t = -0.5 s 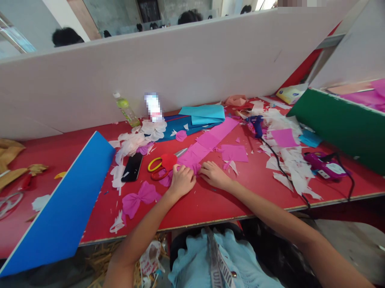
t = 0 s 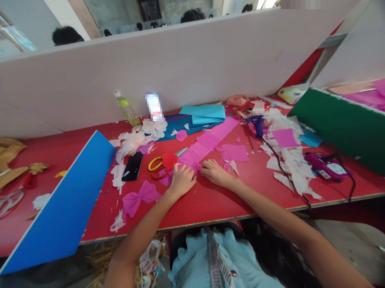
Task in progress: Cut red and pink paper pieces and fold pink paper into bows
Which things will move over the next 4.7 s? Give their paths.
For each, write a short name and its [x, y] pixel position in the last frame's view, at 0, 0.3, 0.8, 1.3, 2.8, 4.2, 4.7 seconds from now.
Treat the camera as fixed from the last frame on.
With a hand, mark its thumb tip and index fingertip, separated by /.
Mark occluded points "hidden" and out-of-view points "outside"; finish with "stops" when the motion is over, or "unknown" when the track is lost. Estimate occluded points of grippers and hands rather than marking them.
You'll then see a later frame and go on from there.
right hand: [203, 173]/[203, 175] [205, 177]/[204, 177] [207, 180]/[202, 175] [206, 183]/[200, 175] [212, 158]/[199, 175] stops

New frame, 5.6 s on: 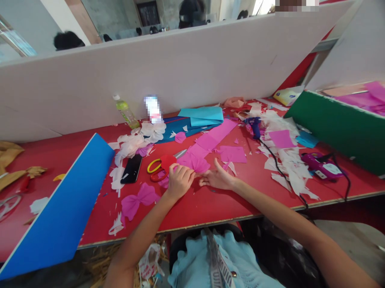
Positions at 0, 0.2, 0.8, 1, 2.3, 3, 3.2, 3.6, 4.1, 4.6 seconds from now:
right hand: [215, 158]/[195, 176] [215, 158]/[196, 176] [215, 159]/[198, 178] [215, 158]/[199, 177] [203, 178]/[203, 179] [204, 176]/[205, 178] [205, 176]/[206, 177] [206, 176]/[207, 177] stops

